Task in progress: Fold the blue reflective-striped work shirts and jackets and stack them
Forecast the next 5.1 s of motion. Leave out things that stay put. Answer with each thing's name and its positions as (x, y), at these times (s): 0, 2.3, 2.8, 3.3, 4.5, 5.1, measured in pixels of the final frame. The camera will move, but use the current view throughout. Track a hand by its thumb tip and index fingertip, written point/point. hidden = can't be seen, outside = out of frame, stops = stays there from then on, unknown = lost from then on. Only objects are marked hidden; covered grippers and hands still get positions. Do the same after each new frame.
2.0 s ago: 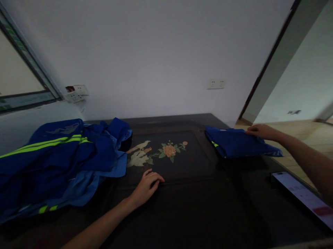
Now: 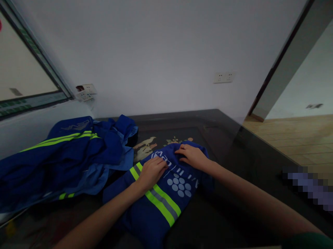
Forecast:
blue short-sleeved work shirt with white logos: (159, 188) hidden hidden (66, 148) (38, 163) (38, 163)
right hand: (181, 159)/(176, 157) (186, 86)/(187, 89) (183, 170)/(184, 174) (187, 172)/(187, 176) (172, 177)/(173, 182) (173, 179)/(174, 183)

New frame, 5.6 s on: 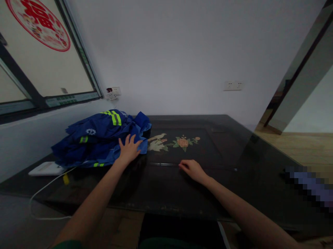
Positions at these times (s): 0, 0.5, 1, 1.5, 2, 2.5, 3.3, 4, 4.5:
blue short-sleeved work shirt with white logos: (95, 131) (95, 131) (95, 131) (98, 130) (99, 129) (113, 121) (180, 169) (181, 175) (178, 177)
left hand: (140, 149)/(142, 142) (131, 147)/(134, 141) (136, 142)/(137, 136) (97, 132)/(85, 126) (92, 126)/(88, 125) (127, 118)/(127, 109) (180, 203)/(181, 178) (168, 177)/(168, 169) (156, 169)/(161, 164)
right hand: (180, 166)/(181, 170) (180, 167)/(181, 171) (180, 167)/(181, 171) (180, 167)/(181, 171) (180, 167)/(181, 171) (179, 164)/(177, 162) (218, 157)/(213, 150) (230, 191)/(222, 181) (221, 193)/(213, 189)

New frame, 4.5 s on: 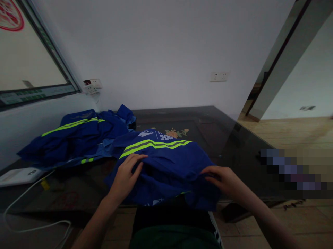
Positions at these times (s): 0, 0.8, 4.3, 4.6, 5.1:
blue short-sleeved work shirt with white logos: (164, 168) (163, 174) (181, 116) (171, 137) (170, 148)
left hand: (143, 163)/(149, 157) (149, 170)/(146, 180) (134, 39)/(138, 39) (151, 100)/(154, 101) (151, 148)/(155, 142)
right hand: (206, 178)/(199, 175) (204, 174)/(197, 165) (210, 14)/(216, 28) (188, 97)/(190, 97) (188, 143)/(188, 137)

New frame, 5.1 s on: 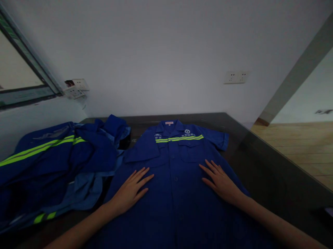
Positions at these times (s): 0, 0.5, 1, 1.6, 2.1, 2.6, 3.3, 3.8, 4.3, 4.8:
blue short-sleeved work shirt with white logos: (174, 180) (174, 180) (174, 180) (174, 180) (177, 185) (176, 184) (178, 179) (179, 182) (179, 185) (179, 188)
light blue jacket with neon stripes: (83, 192) (83, 192) (83, 192) (79, 182) (77, 186) stops
left hand: (147, 188)/(154, 176) (146, 188)/(153, 175) (136, 172)/(141, 164) (119, 151)/(119, 147) (155, 168)/(158, 161) (127, 145)/(128, 138) (145, 141)/(143, 136) (124, 143)/(121, 138) unknown
right hand: (202, 179)/(199, 165) (203, 183)/(200, 170) (208, 191)/(204, 175) (209, 191)/(204, 175) (208, 190)/(204, 176) (209, 191)/(204, 176) (213, 141)/(215, 136) (216, 143)/(218, 138) (204, 161)/(201, 153) (209, 165)/(206, 155)

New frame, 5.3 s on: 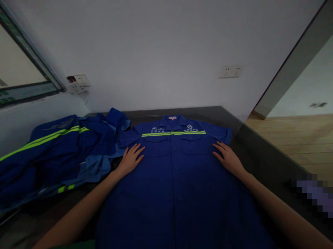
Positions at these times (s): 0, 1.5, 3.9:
blue short-sleeved work shirt with white logos: (177, 174) (177, 182) (179, 171)
left hand: (143, 156)/(145, 148) outside (125, 137)/(124, 138)
right hand: (215, 153)/(214, 146) (270, 230)/(263, 213) outside

